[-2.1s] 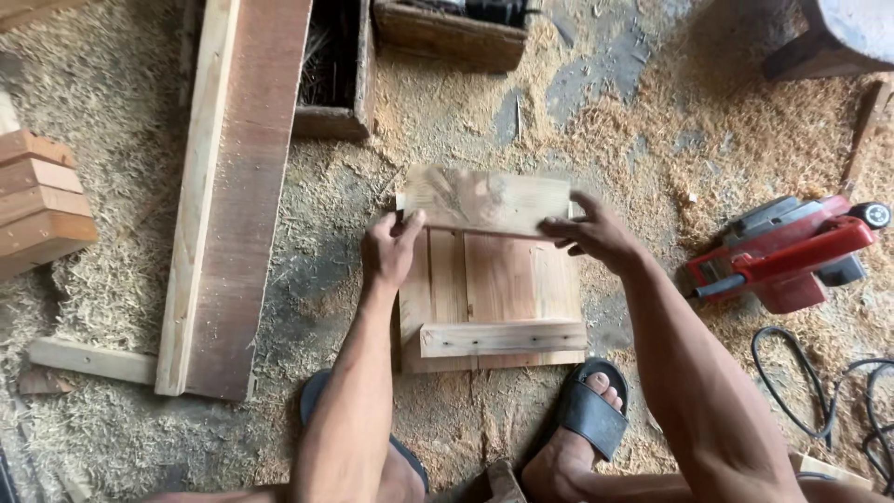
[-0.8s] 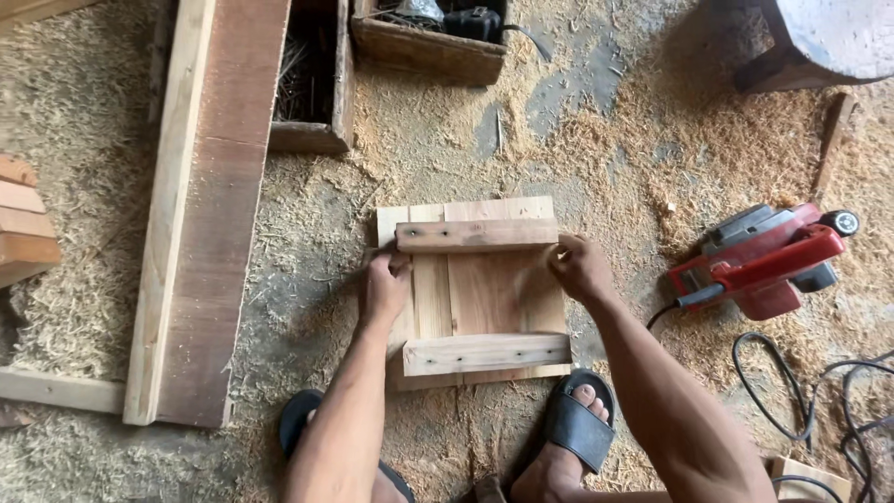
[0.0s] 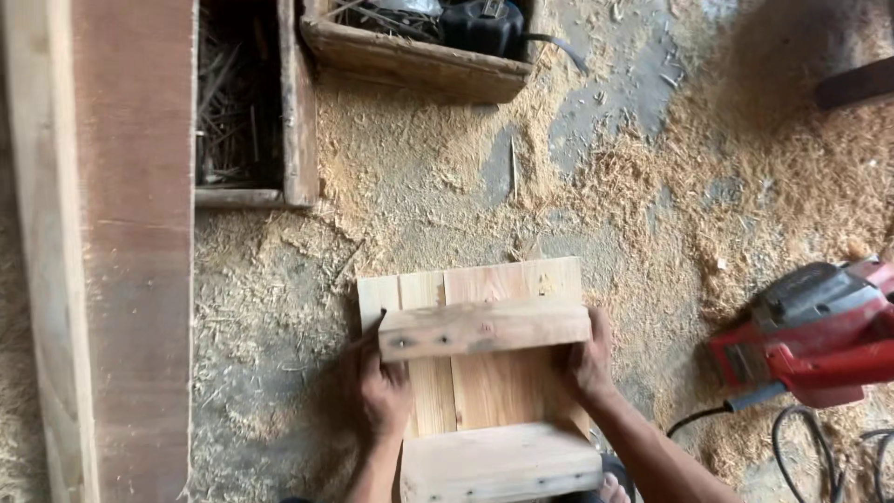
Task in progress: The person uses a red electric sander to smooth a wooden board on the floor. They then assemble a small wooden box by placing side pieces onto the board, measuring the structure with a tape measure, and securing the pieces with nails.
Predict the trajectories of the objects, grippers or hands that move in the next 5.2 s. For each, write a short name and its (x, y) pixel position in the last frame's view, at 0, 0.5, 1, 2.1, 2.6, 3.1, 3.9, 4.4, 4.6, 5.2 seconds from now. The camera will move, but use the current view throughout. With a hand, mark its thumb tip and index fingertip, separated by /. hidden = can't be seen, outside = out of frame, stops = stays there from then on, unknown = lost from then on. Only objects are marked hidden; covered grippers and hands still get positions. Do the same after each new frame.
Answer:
pale wooden block with nail holes: (500, 464) (500, 464) (500, 464) (500, 464) (500, 464) (500, 464) (497, 440) (501, 457) (498, 454) (496, 469)
left hand: (386, 356)/(390, 348) (404, 345)/(389, 336) (404, 341)/(391, 327) (405, 339)/(392, 331) (392, 358)/(390, 346) outside/(381, 460) (421, 475)/(408, 476) (422, 491)/(412, 490) (398, 477)/(392, 464) (399, 353)/(387, 354)
right hand: (567, 345)/(570, 335) (552, 356)/(570, 331) (556, 357)/(577, 329) (548, 353)/(578, 323) (559, 334)/(572, 326) (591, 449)/(578, 439) (571, 439)/(576, 430) (569, 448)/(575, 436) (577, 471)/(584, 449) (552, 337)/(554, 321)

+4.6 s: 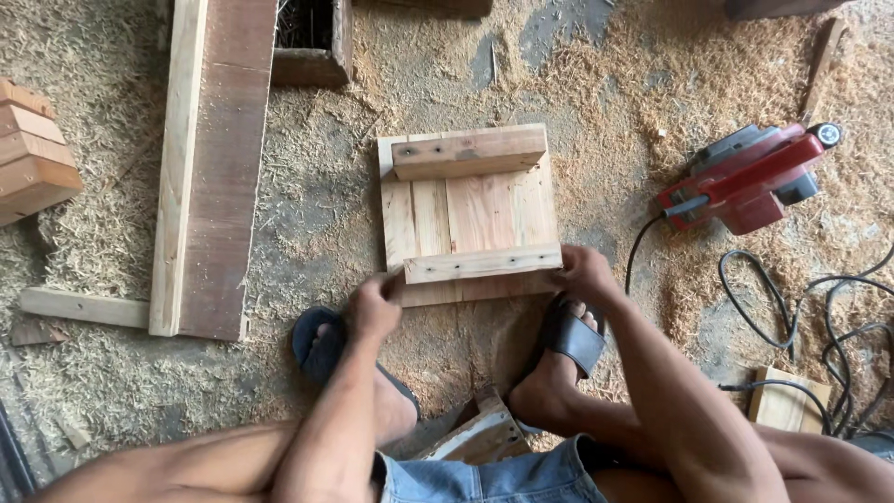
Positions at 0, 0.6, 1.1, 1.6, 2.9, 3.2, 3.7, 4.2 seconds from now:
wooden block with dark knot: (468, 151) (464, 153) (462, 137) (460, 129) (456, 145) (462, 102) (430, 142) (364, 65)
left hand: (403, 296)/(399, 290) (406, 198)/(397, 198) (393, 180)/(398, 175) (401, 160)/(409, 173) (409, 146)/(408, 167) (403, 111)/(402, 140) (374, 144)/(360, 163) (296, 107)/(307, 137)
right hand: (549, 285)/(556, 277) (526, 183)/(528, 173) (524, 183)/(526, 168) (535, 158)/(532, 175) (518, 136)/(517, 159) (537, 85)/(531, 117) (487, 133)/(487, 154) (505, 122)/(492, 128)

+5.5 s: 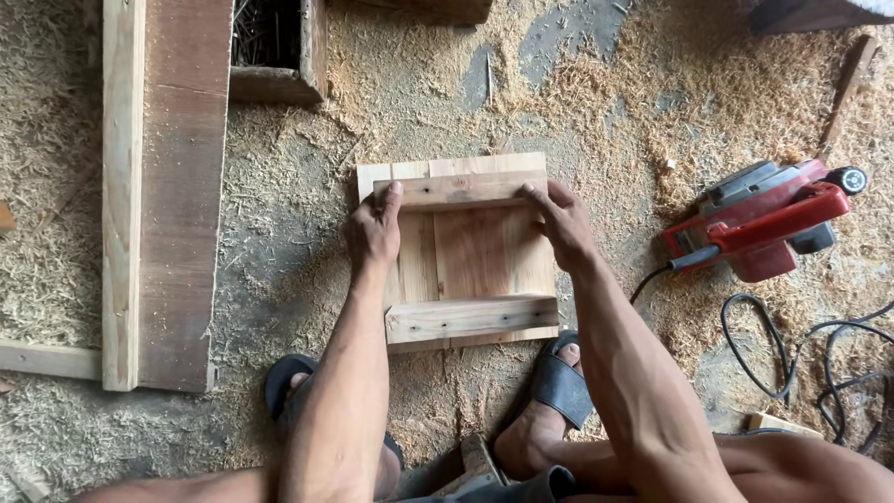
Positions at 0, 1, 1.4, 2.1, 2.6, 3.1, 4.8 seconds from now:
square wooden plank panel: (458, 253) (458, 253) (458, 253) (458, 253) (469, 269) (430, 206) (338, 244)
left hand: (400, 197)/(392, 215) (416, 193)/(397, 214) (408, 194)/(380, 197) (335, 356)/(349, 358) (435, 356)/(439, 360) (359, 307)/(329, 309) unknown
right hand: (520, 189)/(523, 192) (517, 187)/(527, 189) (517, 190)/(545, 170) (587, 154)/(607, 159) outside outside unknown

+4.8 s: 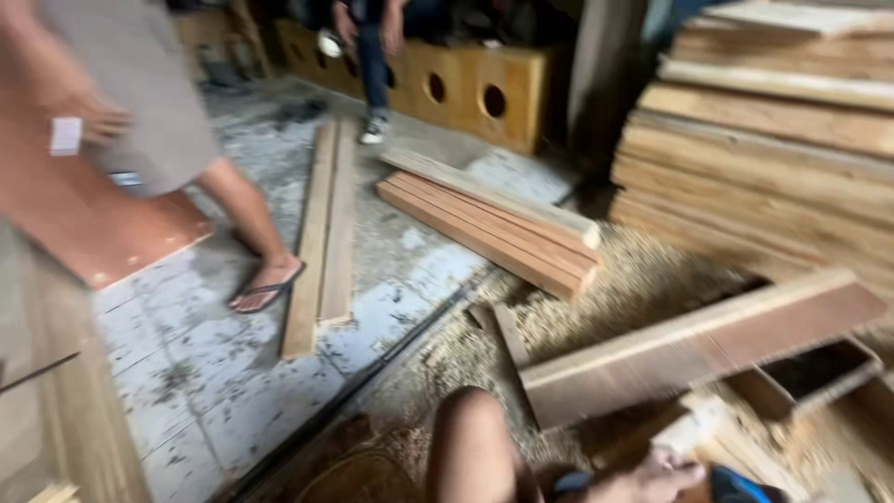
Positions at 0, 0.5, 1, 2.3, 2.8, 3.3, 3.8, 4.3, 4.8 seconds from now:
blue and black tape measure: hidden hidden (884, 493) outside outside outside outside stops

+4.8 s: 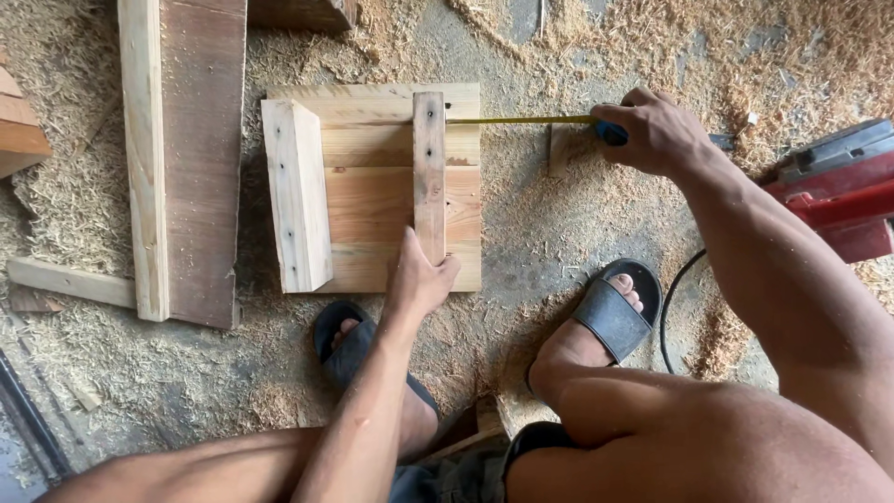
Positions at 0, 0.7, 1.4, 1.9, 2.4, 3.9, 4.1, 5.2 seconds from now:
blue and black tape measure: (610, 131) (606, 131) (608, 131) (608, 132) (608, 132) (649, 263) (653, 274) (628, 273)
left hand: (450, 268)/(428, 258) (451, 268)/(427, 258) (450, 268)/(417, 239) (452, 269)/(415, 240) (448, 269)/(420, 251) (449, 272)/(423, 244) (454, 277)/(427, 250) (466, 268)/(438, 260)
right hand: (605, 159)/(593, 120) (602, 160)/(590, 119) (601, 158)/(589, 118) (602, 158)/(589, 120) (603, 158)/(589, 119) (637, 295)/(629, 242) (642, 305)/(634, 252) (618, 306)/(611, 258)

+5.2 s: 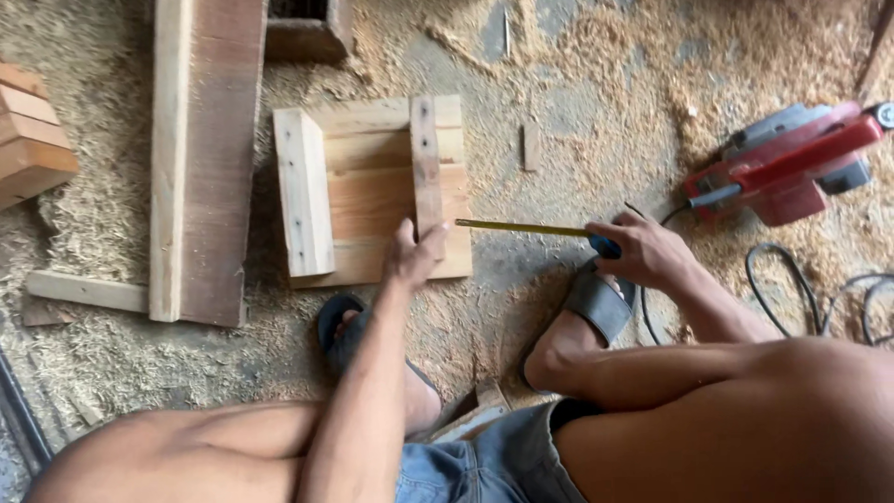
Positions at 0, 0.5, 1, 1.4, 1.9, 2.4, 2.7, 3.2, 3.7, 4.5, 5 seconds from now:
blue and black tape measure: (605, 245) (594, 244) (589, 243) (586, 243) (586, 245) (585, 245) (585, 245) (584, 246) (585, 243) (591, 244) (595, 244)
left hand: (458, 234)/(433, 240) (458, 235)/(429, 250) (459, 240)/(426, 243) (454, 241)/(419, 238) (454, 243)/(415, 238) (452, 238)/(414, 236) (452, 238)/(414, 236) (452, 237)/(414, 236) (450, 235)/(413, 233) (460, 241)/(424, 235) (459, 235)/(427, 233)

